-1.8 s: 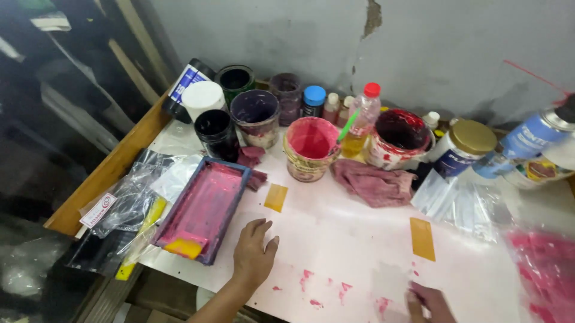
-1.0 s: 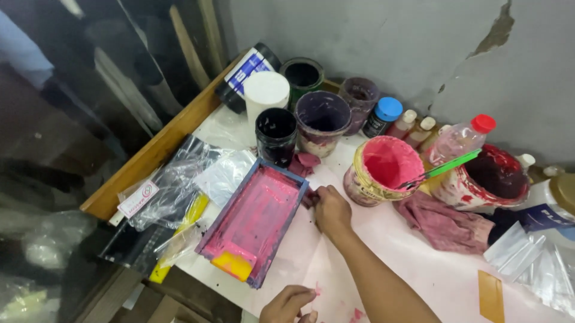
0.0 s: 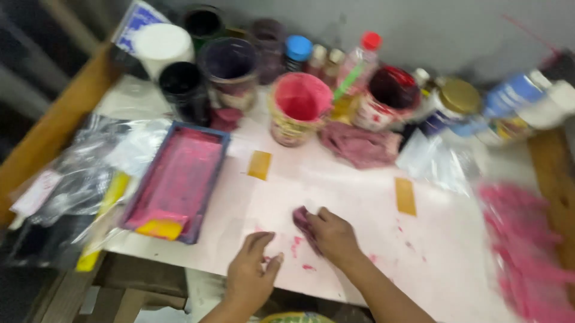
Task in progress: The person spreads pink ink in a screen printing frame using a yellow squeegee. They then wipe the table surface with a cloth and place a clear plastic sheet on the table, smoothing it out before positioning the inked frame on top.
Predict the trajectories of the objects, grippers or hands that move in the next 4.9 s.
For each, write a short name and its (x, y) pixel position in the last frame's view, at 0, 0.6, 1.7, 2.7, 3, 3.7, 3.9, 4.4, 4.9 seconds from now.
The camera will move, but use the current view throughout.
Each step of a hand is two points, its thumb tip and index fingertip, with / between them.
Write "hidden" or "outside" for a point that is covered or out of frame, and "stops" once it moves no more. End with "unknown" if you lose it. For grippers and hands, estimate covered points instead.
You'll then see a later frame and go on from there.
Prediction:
small maroon rag: (305, 224) (412, 234) (308, 248) (360, 263) (232, 238) (405, 238) (322, 232) (369, 237) (355, 215)
left hand: (280, 256)/(274, 236) (261, 248)/(257, 231) (273, 240)/(272, 226) (246, 260)/(245, 243) (238, 263)/(235, 243) (248, 260)/(247, 241) (273, 262)/(273, 245) (263, 263)/(262, 247) (262, 266)/(260, 250)
right hand: (308, 229)/(305, 217) (422, 252)/(418, 234) (300, 288)/(307, 244) (347, 308)/(365, 263) (227, 280)/(229, 233) (388, 257)/(402, 235) (305, 267)/(317, 221) (355, 265)/(370, 232) (341, 242)/(357, 208)

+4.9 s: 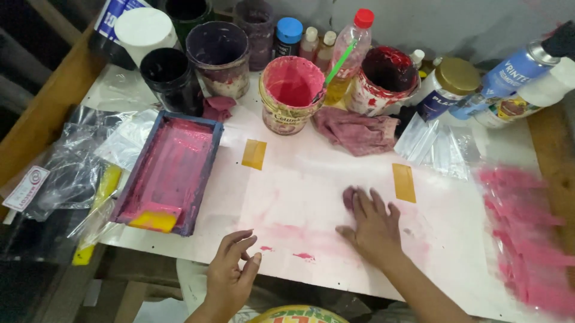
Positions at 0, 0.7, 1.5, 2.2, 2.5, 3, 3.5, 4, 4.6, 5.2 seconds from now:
small maroon rag: (350, 199) (301, 212) (324, 227) (325, 238) (324, 238) (316, 237) (262, 147) (241, 104) (231, 100) (231, 100)
black cloth: (405, 118) (405, 118) (405, 118) (405, 118) (405, 118) (405, 118) (405, 118) (400, 121) (474, 101) (471, 204)
left hand: (258, 256)/(256, 239) (293, 220)/(292, 201) (323, 239)/(314, 213) (312, 220)/(313, 225) (316, 225)/(317, 236) (314, 216)/(313, 231) (258, 144)/(253, 143) (251, 117)/(231, 111) (291, 160)/(271, 147) (419, 259)/(389, 192)
right hand: (338, 227)/(353, 193) (316, 221)/(309, 204) (328, 210)/(330, 230) (339, 219)/(320, 219) (325, 227)/(326, 230) (323, 228)/(322, 231) (386, 153)/(391, 142) (401, 124)/(403, 122) (508, 113)/(520, 90) (530, 198)/(558, 167)

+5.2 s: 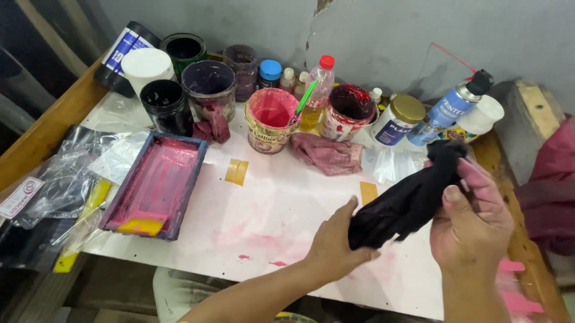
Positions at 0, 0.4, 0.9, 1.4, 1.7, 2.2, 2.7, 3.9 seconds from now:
black cloth: (409, 199) (351, 237) (361, 252) (327, 249) (250, 235) (335, 239) (256, 258) (403, 268)
left hand: (377, 254)/(352, 199) (354, 229)/(356, 230) (292, 218)/(293, 218) (235, 242)/(239, 231) (238, 237)/(241, 220) (218, 246)/(221, 231) (226, 251)/(229, 229) (232, 247)/(226, 226)
right hand: (447, 191)/(463, 166) (394, 217)/(375, 199) (381, 249)/(384, 231) (306, 265)/(313, 230) (227, 259)/(220, 228) (318, 251)/(328, 219) (240, 291)/(232, 252) (388, 265)/(403, 247)

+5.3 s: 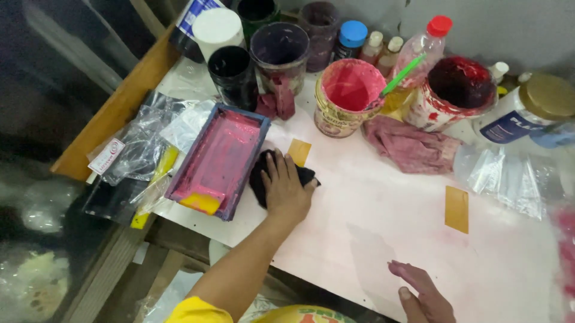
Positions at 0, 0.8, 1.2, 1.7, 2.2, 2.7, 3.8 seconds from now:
black cloth: (274, 178) (372, 247) (304, 219) (352, 269) (392, 258) (345, 228) (356, 266)
left hand: (314, 181)/(286, 155) (381, 243)/(375, 214) (294, 265)/(297, 235) (316, 226)/(341, 222) (376, 285)/(363, 224) (340, 229)/(341, 215) (362, 241)/(355, 254)
right hand: (403, 289)/(393, 268) (395, 264)/(401, 235) (298, 231)/(303, 199) (371, 276)/(370, 264) (414, 251)/(404, 261) (448, 260)/(396, 236) (370, 243)/(369, 262)

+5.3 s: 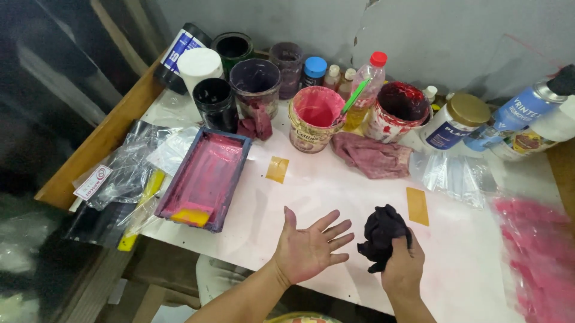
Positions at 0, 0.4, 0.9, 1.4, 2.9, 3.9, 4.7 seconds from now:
black cloth: (385, 236) (325, 232) (365, 248) (434, 155) (422, 146) stops
clear plastic sheet: hidden hidden hidden hidden (443, 174) (461, 155) (385, 231)
left hand: (286, 206)/(340, 214) (304, 209)/(336, 213) (325, 238)/(327, 223) (302, 240)/(300, 225) (304, 245)/(303, 230) (304, 241)/(303, 230) (366, 234)/(361, 239)
right hand: (397, 226)/(389, 214) (327, 259)/(326, 238) (377, 237)/(380, 247) (463, 129)/(461, 136) (452, 176)/(454, 173) (479, 144)/(480, 145) (403, 230)/(397, 227)

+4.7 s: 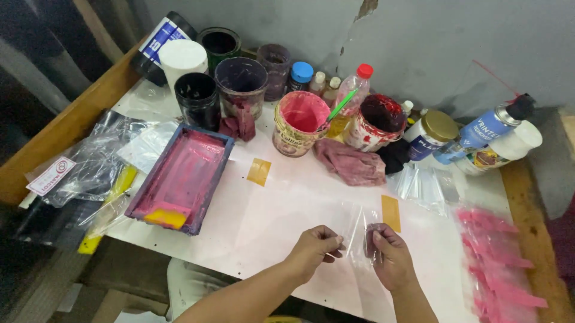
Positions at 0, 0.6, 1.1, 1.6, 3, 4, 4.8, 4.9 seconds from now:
clear plastic sheet: (358, 235) (320, 243) (316, 235) (322, 229) (323, 228) (328, 235) stops
left hand: (341, 238)/(335, 242) (283, 224)/(287, 224) (284, 222)/(274, 222) (263, 216)/(261, 221) (267, 181)/(266, 207) (270, 215)/(272, 197) (262, 216)/(260, 210) (265, 213)/(265, 197)
right hand: (374, 235)/(369, 231) (362, 243)/(362, 228) (359, 246)/(360, 243) (383, 239)/(380, 235) (384, 235)/(389, 225) (380, 243)/(386, 232) stops

